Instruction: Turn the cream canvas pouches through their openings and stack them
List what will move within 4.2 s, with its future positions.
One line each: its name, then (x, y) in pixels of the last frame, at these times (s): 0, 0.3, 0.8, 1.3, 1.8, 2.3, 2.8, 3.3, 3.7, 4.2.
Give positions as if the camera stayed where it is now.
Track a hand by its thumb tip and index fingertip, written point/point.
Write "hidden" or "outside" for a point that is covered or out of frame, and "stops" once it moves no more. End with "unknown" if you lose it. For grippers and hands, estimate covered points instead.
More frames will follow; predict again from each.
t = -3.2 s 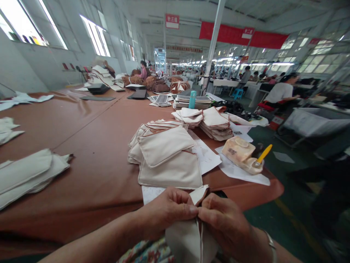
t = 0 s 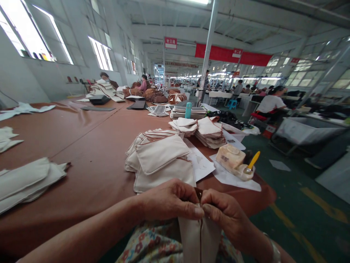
cream canvas pouch with brown lining: (199, 235) (200, 233) (199, 235) (195, 239) (193, 245) (197, 244) (195, 242) (196, 239) (194, 243) (190, 247)
left hand: (206, 218)/(200, 220) (204, 216)/(203, 217) (192, 207)/(188, 217) (196, 215)/(194, 220) (206, 220)/(190, 227) (206, 224)/(196, 229) (206, 222)/(194, 224) (197, 218)/(189, 224) (196, 217)/(189, 224) (199, 226)/(190, 230)
right hand: (203, 207)/(205, 218) (204, 203)/(206, 213) (197, 207)/(201, 212) (199, 210)/(198, 215) (209, 230)/(198, 227) (205, 220)/(213, 236) (204, 211)/(211, 224) (203, 216)/(207, 228) (196, 216)/(199, 227) (201, 222)/(203, 231)

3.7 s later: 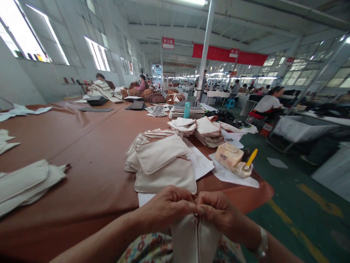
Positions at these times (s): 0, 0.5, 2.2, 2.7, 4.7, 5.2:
cream canvas pouch with brown lining: (195, 237) (190, 239) (181, 111) (206, 126) stops
left hand: (198, 211)/(190, 219) (200, 219)/(192, 224) (141, 164)/(137, 155) (167, 140)/(165, 137) unknown
right hand: (197, 210)/(201, 221) (202, 216)/(205, 225) (192, 107)/(191, 108) (173, 161)/(170, 162) unknown

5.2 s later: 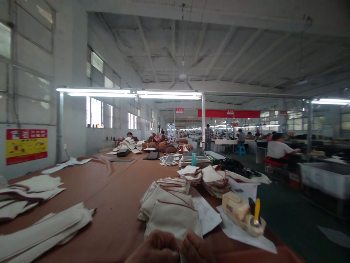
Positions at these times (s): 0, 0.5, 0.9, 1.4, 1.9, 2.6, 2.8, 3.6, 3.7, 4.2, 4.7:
cream canvas pouch with brown lining: hidden hidden (178, 253) (174, 247) (178, 254) (176, 251) (177, 246) (177, 248) (178, 246) (178, 242) (173, 242)

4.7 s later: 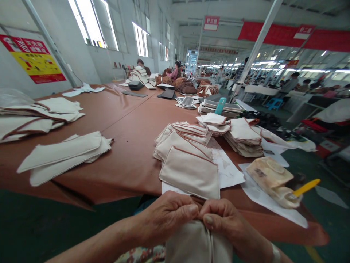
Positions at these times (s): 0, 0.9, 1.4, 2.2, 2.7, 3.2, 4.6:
cream canvas pouch with brown lining: (199, 241) (185, 210) (176, 205) (180, 233) (189, 229) (198, 235) (203, 245)
left hand: (200, 207)/(186, 225) (173, 230)/(151, 224) (131, 233)/(136, 221) (192, 199)/(188, 202) (194, 204)/(189, 212) (195, 207)/(191, 216) (210, 224)/(196, 231)

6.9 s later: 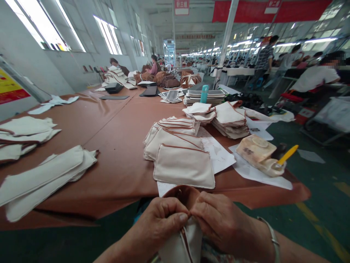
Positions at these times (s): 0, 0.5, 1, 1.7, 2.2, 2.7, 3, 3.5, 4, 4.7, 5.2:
cream canvas pouch with brown lining: (183, 237) (180, 239) (179, 243) (185, 221) (142, 176) (206, 108) stops
cream canvas pouch with brown lining: (184, 166) (184, 166) (184, 166) (184, 166) (183, 166) (182, 166) (182, 170) (171, 190) (171, 216) (138, 237) (157, 235)
left hand: (190, 217)/(187, 226) (190, 220)/(182, 232) (190, 225)/(179, 235) (177, 219)/(167, 233) unknown
right hand: (198, 216)/(195, 225) (199, 227)/(199, 230) (193, 217)/(193, 225) (186, 209)/(186, 206) (173, 143)/(170, 146) (212, 130)/(211, 133) (196, 134)/(194, 138) (173, 144)/(171, 143) (170, 189)/(155, 206) (132, 238)/(166, 209) (162, 213)/(165, 216)

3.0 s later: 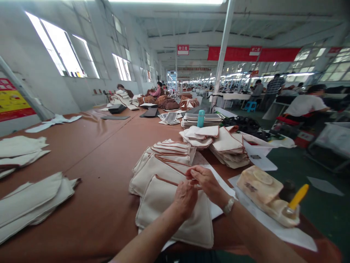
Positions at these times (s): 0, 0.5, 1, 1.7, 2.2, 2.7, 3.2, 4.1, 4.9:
cream canvas pouch with brown lining: (174, 212) outside outside hidden outside outside outside outside outside
left hand: (200, 192)/(198, 187) outside unknown
right hand: (191, 170)/(188, 173) (163, 183)/(161, 179) outside unknown

